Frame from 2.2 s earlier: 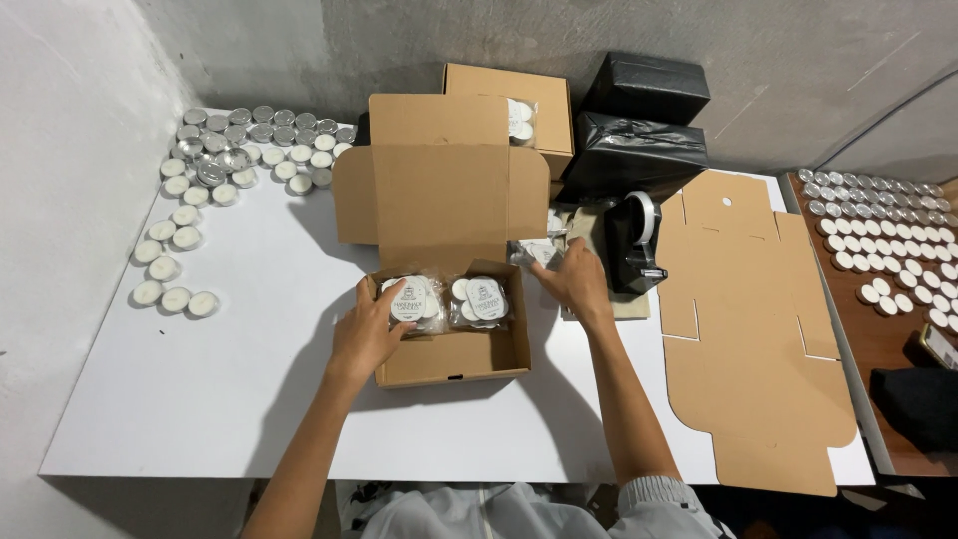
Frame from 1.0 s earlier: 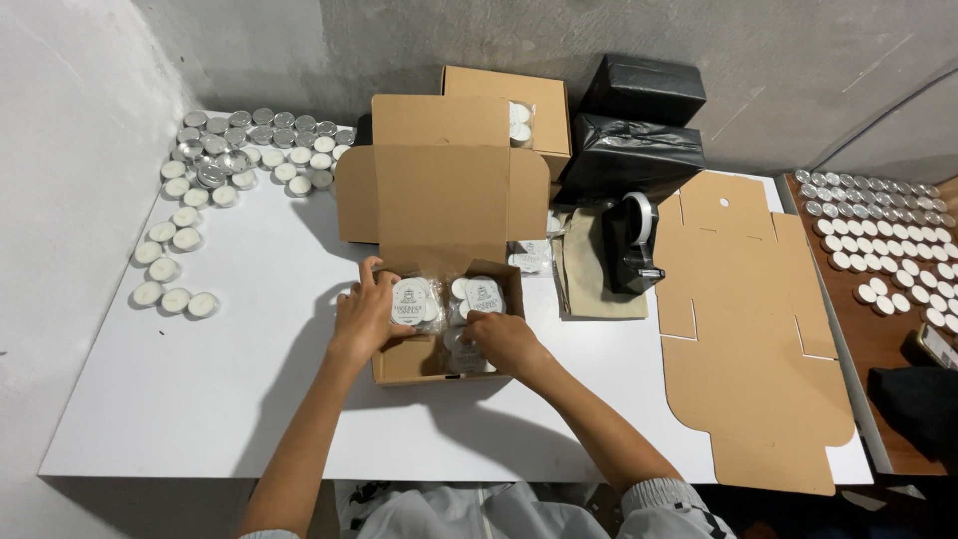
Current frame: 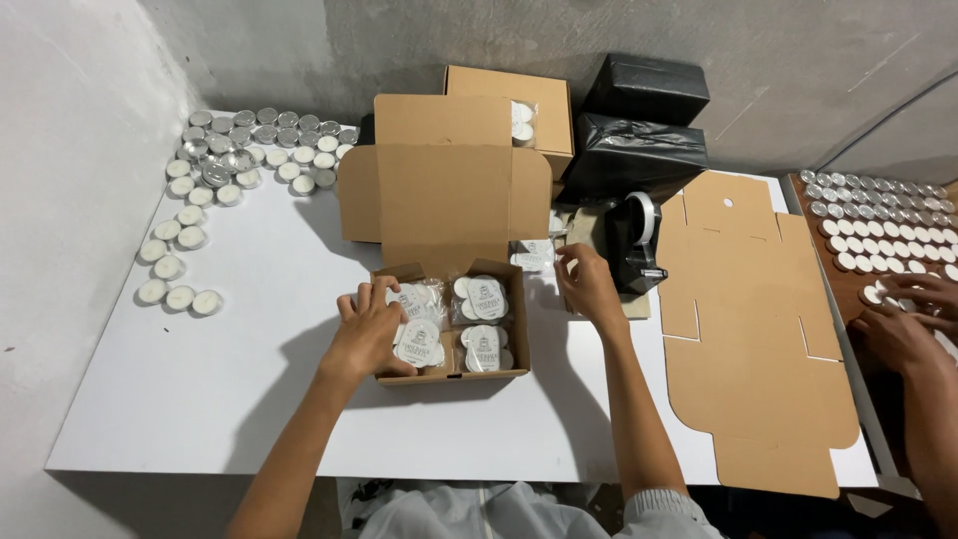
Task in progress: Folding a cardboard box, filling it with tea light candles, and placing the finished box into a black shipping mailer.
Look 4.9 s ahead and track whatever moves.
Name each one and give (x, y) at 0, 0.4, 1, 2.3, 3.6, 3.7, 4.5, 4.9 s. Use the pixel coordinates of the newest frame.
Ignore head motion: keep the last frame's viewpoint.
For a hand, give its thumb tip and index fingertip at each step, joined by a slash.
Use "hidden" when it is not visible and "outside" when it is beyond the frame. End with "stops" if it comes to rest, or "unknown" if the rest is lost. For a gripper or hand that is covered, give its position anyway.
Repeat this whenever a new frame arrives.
brown cardboard box with hinged lid: (451, 320) (452, 329) (448, 328) (410, 338) (418, 340) (424, 341) (428, 343) (433, 345)
clear pack of white tea lights: (418, 344) (423, 362) (390, 372) (390, 372) (390, 372) (390, 372) hidden hidden
clear pack of white tea lights: (416, 301) (416, 301) (418, 309) (379, 325) (379, 325) (379, 325) (379, 325) (387, 328)
clear pack of white tea lights: (533, 253) (531, 255) (533, 256) (448, 311) (446, 314) (445, 314) (444, 319) (462, 321)
clear pack of white tea lights: (557, 223) (557, 223) (557, 223) (557, 223) (512, 261) (437, 322) (395, 382) (395, 382)
left hand: (406, 377)/(399, 326) (417, 355)/(407, 349) (417, 316)/(420, 295) (346, 258)/(302, 249) (331, 277)/(328, 269) (334, 276)/(332, 268) (347, 283)/(335, 275) (356, 285)/(357, 276)
right hand: (558, 266)/(557, 253) (528, 252)/(553, 244) (525, 270)/(552, 260) (475, 305)/(477, 296) (513, 296)/(516, 249) (444, 349)/(435, 302) (456, 321)/(453, 312) (408, 336)/(389, 337)

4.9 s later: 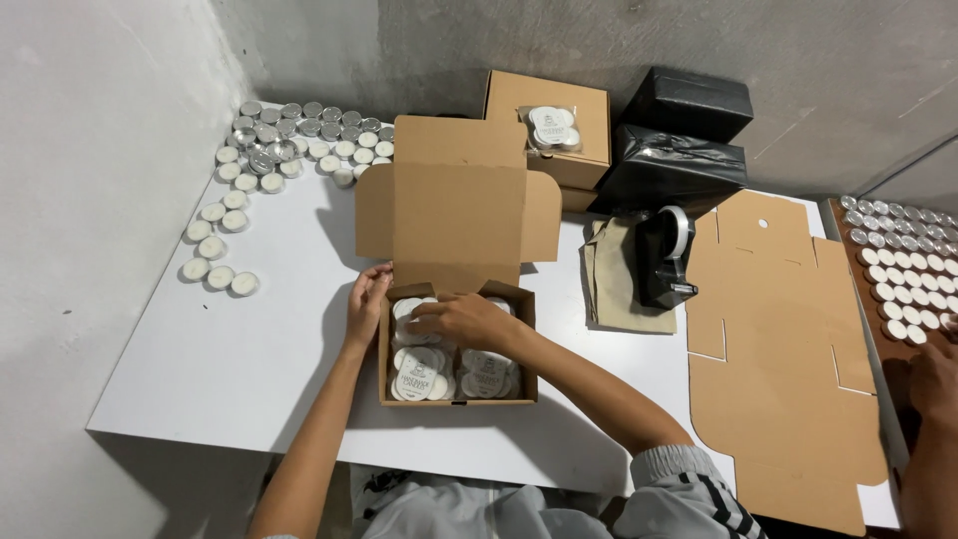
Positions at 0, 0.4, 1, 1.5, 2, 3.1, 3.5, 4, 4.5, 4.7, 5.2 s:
brown cardboard box with hinged lid: (457, 341) (458, 342) (458, 342) (457, 342) (457, 342) (459, 342) (470, 347) (487, 351) (519, 345) (525, 341) (527, 339)
clear pack of white tea lights: (416, 319) (417, 320) (421, 321) (499, 315) stops
clear pack of white tea lights: (422, 374) (422, 374) (422, 374) (417, 374) (494, 363) stops
left hand: (387, 276)/(388, 267) (388, 275)/(389, 268) (387, 275)/(389, 268) (388, 275)/(389, 267) (389, 279)/(386, 262) (392, 282)/(383, 262) (404, 288)/(384, 276) (435, 268)/(420, 253) (462, 265)/(460, 257) (441, 254)/(458, 268) (468, 263)/(455, 256)
right hand: (435, 329)/(417, 329) (428, 319)/(423, 326) (457, 314)/(448, 306) (430, 387)/(408, 370) (516, 296)/(513, 293) (519, 284)/(536, 266) (530, 279)/(536, 274) (548, 298)/(556, 280) (587, 295)/(602, 285) (609, 286)/(614, 277) (626, 302)/(615, 293)

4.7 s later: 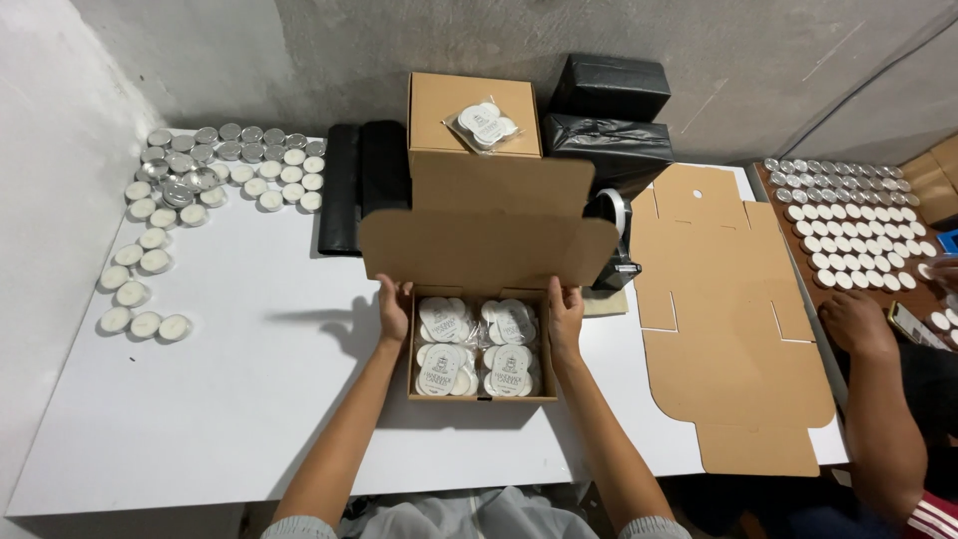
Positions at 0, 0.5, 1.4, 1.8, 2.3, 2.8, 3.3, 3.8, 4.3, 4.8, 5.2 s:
brown cardboard box with hinged lid: (479, 344) (480, 342) (482, 349) (482, 352) (487, 352) (490, 355) (489, 376) (487, 370) (484, 360) (487, 349) (486, 331)
left hand: (380, 269)/(401, 281) (411, 274)/(398, 268) (397, 306)/(414, 281) (423, 306)/(417, 253) (413, 312)/(442, 300) (418, 333)/(424, 317) (421, 477)/(419, 343) (442, 468)/(429, 355) (439, 457)/(406, 361) (432, 428)/(410, 362) (435, 403)/(413, 346)
right hand: (554, 277)/(558, 268) (571, 292)/(559, 285) (570, 323)/(550, 316) (574, 320)/(546, 334) (590, 332)/(542, 312) (570, 353)/(550, 328) (563, 491)/(549, 355) (541, 456)/(539, 382) (542, 444)/(564, 381) (549, 422)/(553, 387) (544, 384)/(559, 359)

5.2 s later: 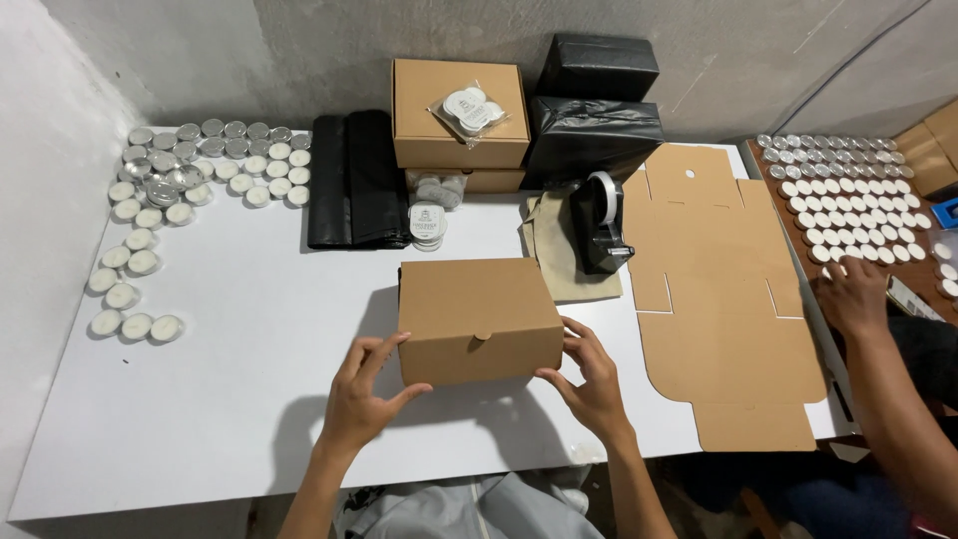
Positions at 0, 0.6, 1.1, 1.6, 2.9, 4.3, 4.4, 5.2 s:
brown cardboard box with hinged lid: (477, 319) (478, 305) (475, 302) (472, 301) (466, 295) stops
left hand: (428, 392)/(404, 336) (432, 365)/(416, 335) (434, 358)/(426, 339) (425, 344)/(398, 305) (435, 349)/(427, 330) (421, 352)/(418, 346) (422, 347)/(422, 352) (424, 332)/(401, 282)
right hand: (537, 370)/(551, 344) (538, 343)/(564, 314) (542, 333)/(544, 307) (527, 319)/(526, 297) (507, 332)/(501, 314) (505, 343)/(504, 327) (504, 344)/(505, 327) (503, 331)/(535, 267)

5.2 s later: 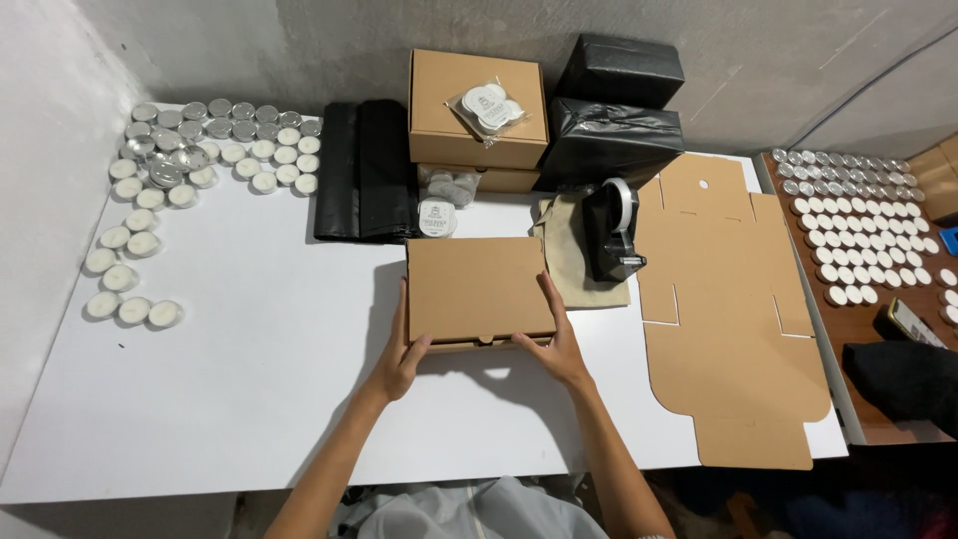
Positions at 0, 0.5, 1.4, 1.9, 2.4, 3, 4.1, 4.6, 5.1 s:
left hand: (428, 333)/(406, 281) (409, 327)/(401, 271) (411, 340)/(412, 310) (419, 346)/(401, 293) (419, 326)/(405, 284) (421, 317)/(408, 273) (370, 237)/(370, 231) (375, 221)/(360, 201) (379, 201)/(373, 203)
right hand: (508, 335)/(543, 271) (547, 323)/(566, 274) (523, 334)/(537, 312) (531, 334)/(535, 306) (535, 329)/(544, 287) (534, 307)/(549, 266) (538, 307)/(554, 280) (530, 303)/(544, 273) (530, 303)/(543, 273)

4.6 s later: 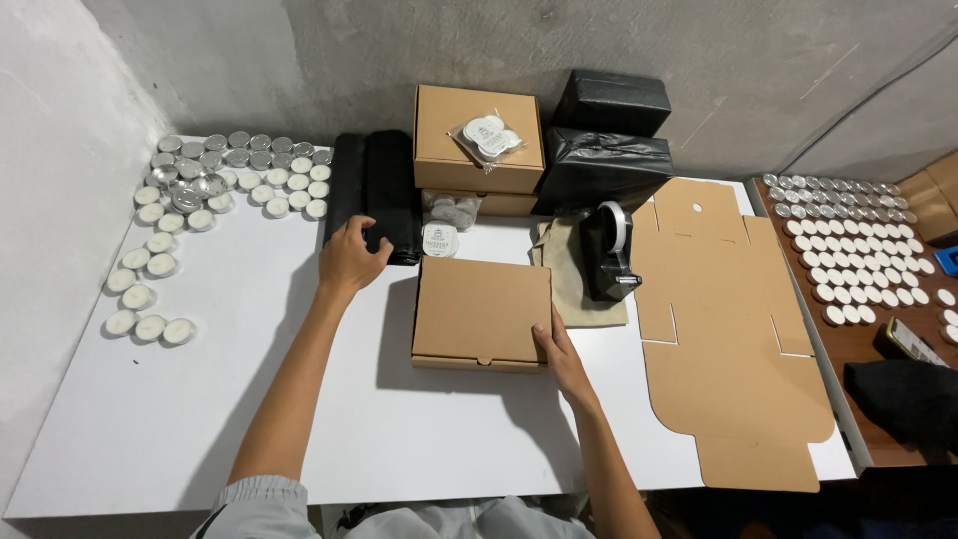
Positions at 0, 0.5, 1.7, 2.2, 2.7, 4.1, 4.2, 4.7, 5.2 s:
black plastic shipping mailer: (349, 195) (349, 194) (339, 184) (295, 170) (293, 182) (164, 133) (158, 130) (255, 173) (340, 236)
left hand: (384, 243)/(370, 225) (388, 225)/(382, 227) (337, 209)/(320, 213) (283, 175)/(281, 162) (231, 147)/(241, 136) (2, 90)/(58, 69) outside/(65, 65) (101, 161)/(132, 140) (152, 264)/(163, 243)
right hand: (531, 320)/(544, 292) (531, 320)/(543, 293) (383, 252)/(370, 234) (381, 257)/(371, 236) (383, 256)/(362, 233) (334, 261)/(333, 227) (349, 247)/(335, 217) (384, 205)/(377, 207) (508, 222)/(504, 219)

